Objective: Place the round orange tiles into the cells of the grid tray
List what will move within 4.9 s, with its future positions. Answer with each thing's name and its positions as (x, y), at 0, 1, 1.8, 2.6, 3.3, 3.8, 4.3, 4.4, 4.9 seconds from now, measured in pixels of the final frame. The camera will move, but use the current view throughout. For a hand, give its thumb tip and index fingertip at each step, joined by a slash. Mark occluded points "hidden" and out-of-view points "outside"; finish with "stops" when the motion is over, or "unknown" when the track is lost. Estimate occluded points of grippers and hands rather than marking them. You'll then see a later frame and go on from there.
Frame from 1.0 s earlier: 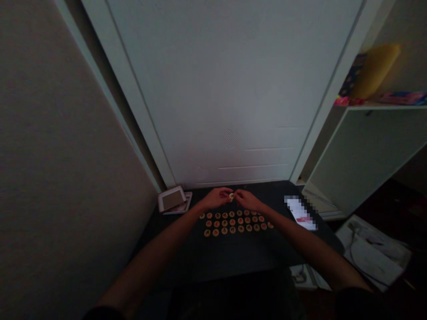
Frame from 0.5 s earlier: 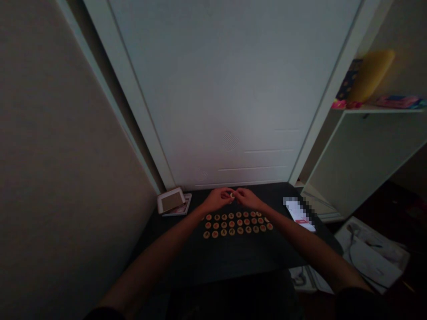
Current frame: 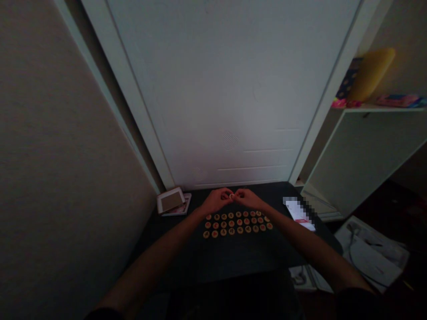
round orange tile: (232, 196) (233, 198) (225, 198) (198, 226) stops
round orange tile: hidden hidden hidden (228, 201) (228, 201) (228, 200) (240, 203) (243, 206) (236, 220)
left hand: (233, 200)/(234, 196) (235, 203)/(236, 200) (227, 205)/(227, 200) (200, 230)/(198, 227) (199, 232)/(198, 227) (196, 220)/(194, 220) (197, 223)/(192, 222) (193, 223)/(191, 223) (218, 232)/(217, 231)
right hand: (232, 197)/(234, 201) (233, 200)/(236, 203) (236, 204)/(237, 206) (231, 200)/(235, 204) (230, 201)/(231, 199) (226, 200)/(226, 197) (241, 200)/(238, 200) (245, 204)/(242, 203) (241, 221)/(236, 217)

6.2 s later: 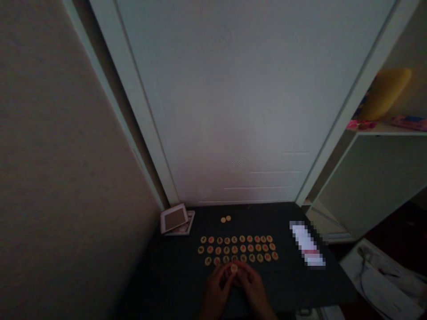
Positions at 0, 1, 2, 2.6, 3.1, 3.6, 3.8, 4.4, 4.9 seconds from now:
round orange tile: (234, 268) (239, 276) (241, 277) (241, 276) (240, 279) (242, 277) (242, 278) (243, 279) (239, 281)
left hand: (235, 273)/(236, 266) (235, 286)/(237, 275) (240, 283)/(241, 275) (240, 285)/(242, 275) stops
right hand: (241, 273)/(234, 265) (238, 276)/(241, 280) (242, 279)/(244, 281) (242, 277)/(244, 280) (243, 277)/(242, 278) (244, 279)/(244, 279) (243, 279)/(245, 280) (246, 280)/(245, 279) (240, 281)/(241, 280)

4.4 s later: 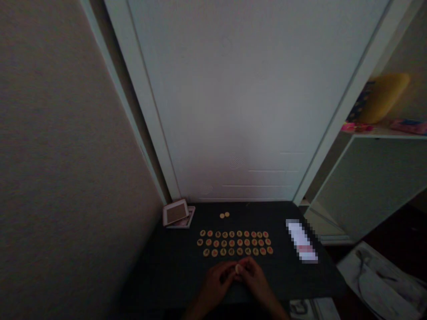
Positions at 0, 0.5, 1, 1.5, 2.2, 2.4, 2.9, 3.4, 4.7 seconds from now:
round orange tile: (238, 268) (234, 270) (234, 265) (233, 267) (196, 249) (198, 253) stops
left hand: (236, 274)/(239, 266) (236, 276)/(237, 266) (236, 269)/(237, 262) (235, 267)/(234, 267) (198, 249)/(198, 247) (199, 252)/(199, 251) (198, 250)/(198, 251) (196, 248)/(196, 251) (228, 220)/(228, 210)
right hand: (240, 268)/(240, 269) (235, 269)/(236, 269) (237, 267)/(236, 268) (237, 271)/(234, 271) (234, 271)/(233, 274) (233, 271)/(232, 275) (231, 274)/(230, 278) (231, 276)/(229, 279) (274, 254)/(271, 252)

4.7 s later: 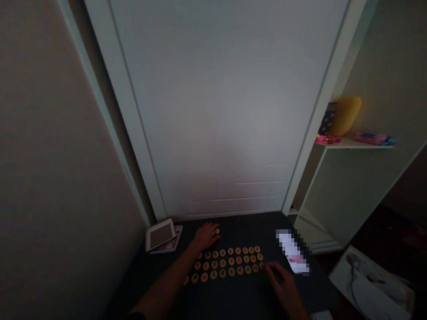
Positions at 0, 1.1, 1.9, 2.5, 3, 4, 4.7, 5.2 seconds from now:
round orange tile: hidden hidden (250, 266) (241, 268) (239, 272) (228, 278) (237, 265) (254, 239)
left hand: (219, 237)/(219, 226) (227, 237)/(227, 231) (255, 272)/(257, 265) (245, 269)/(246, 278) (242, 274)/(244, 281) (233, 276)/(234, 288) (225, 287)/(229, 293) (226, 292)/(229, 299)
right hand: (267, 270)/(264, 268) (272, 269)/(269, 267) (255, 276)/(252, 265) (247, 282)/(242, 272) (243, 283)/(240, 269) (231, 290)/(229, 274) (241, 272)/(236, 267) (256, 239)/(254, 239)

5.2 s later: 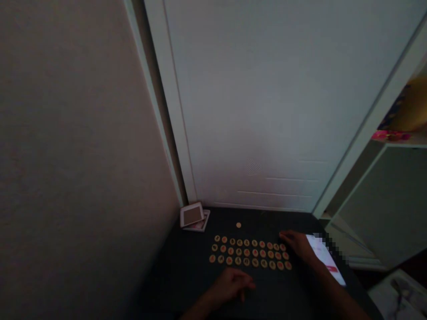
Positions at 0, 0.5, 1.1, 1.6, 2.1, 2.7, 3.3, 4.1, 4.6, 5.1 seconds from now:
round orange tile: (238, 225) (238, 225) (238, 225) (238, 225) (236, 226) (242, 254) (243, 255) (244, 253) (240, 246) (242, 244)
left hand: (251, 278)/(253, 284) (250, 277)/(252, 283) (250, 276)/(251, 281) (252, 283)/(252, 290) (248, 278)/(250, 282) (240, 259)/(244, 253) (239, 256)/(242, 253) (245, 255)/(248, 257) (242, 246)/(248, 252) (238, 241)/(242, 245)
right hand: (282, 235)/(280, 235) (280, 237)/(279, 236) (281, 236)/(279, 237) (262, 229)/(259, 229) (234, 226)/(231, 228) (245, 257)/(240, 255) (243, 259)/(237, 259) (248, 254)/(239, 250) (245, 252)/(237, 244) (244, 246)/(235, 239)

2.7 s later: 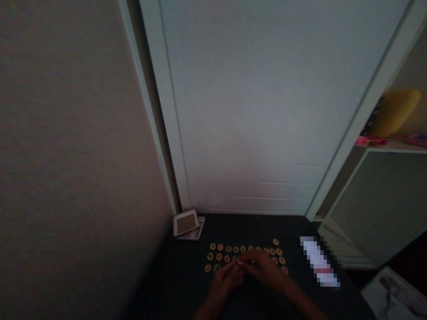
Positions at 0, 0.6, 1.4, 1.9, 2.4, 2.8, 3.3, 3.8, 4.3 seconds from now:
round orange tile: (239, 261) (240, 263) (241, 260) (238, 253) (239, 250) (239, 251) (242, 252) (229, 251) (231, 241)
left hand: (237, 267)/(241, 260) (237, 264)/(239, 260) (242, 262)/(245, 264) (239, 254)/(245, 259) (235, 249)/(239, 252) (236, 250)/(239, 253) (241, 250)/(246, 253) (234, 253)/(236, 255) (208, 253)/(213, 251)
right hand: (242, 264)/(237, 263) (240, 267)/(234, 267) (245, 262)/(237, 258) (242, 259)/(234, 251) (241, 253)/(232, 247) (242, 256)/(232, 245) (248, 258)/(236, 245) (236, 262)/(225, 250) (231, 244)/(227, 241)

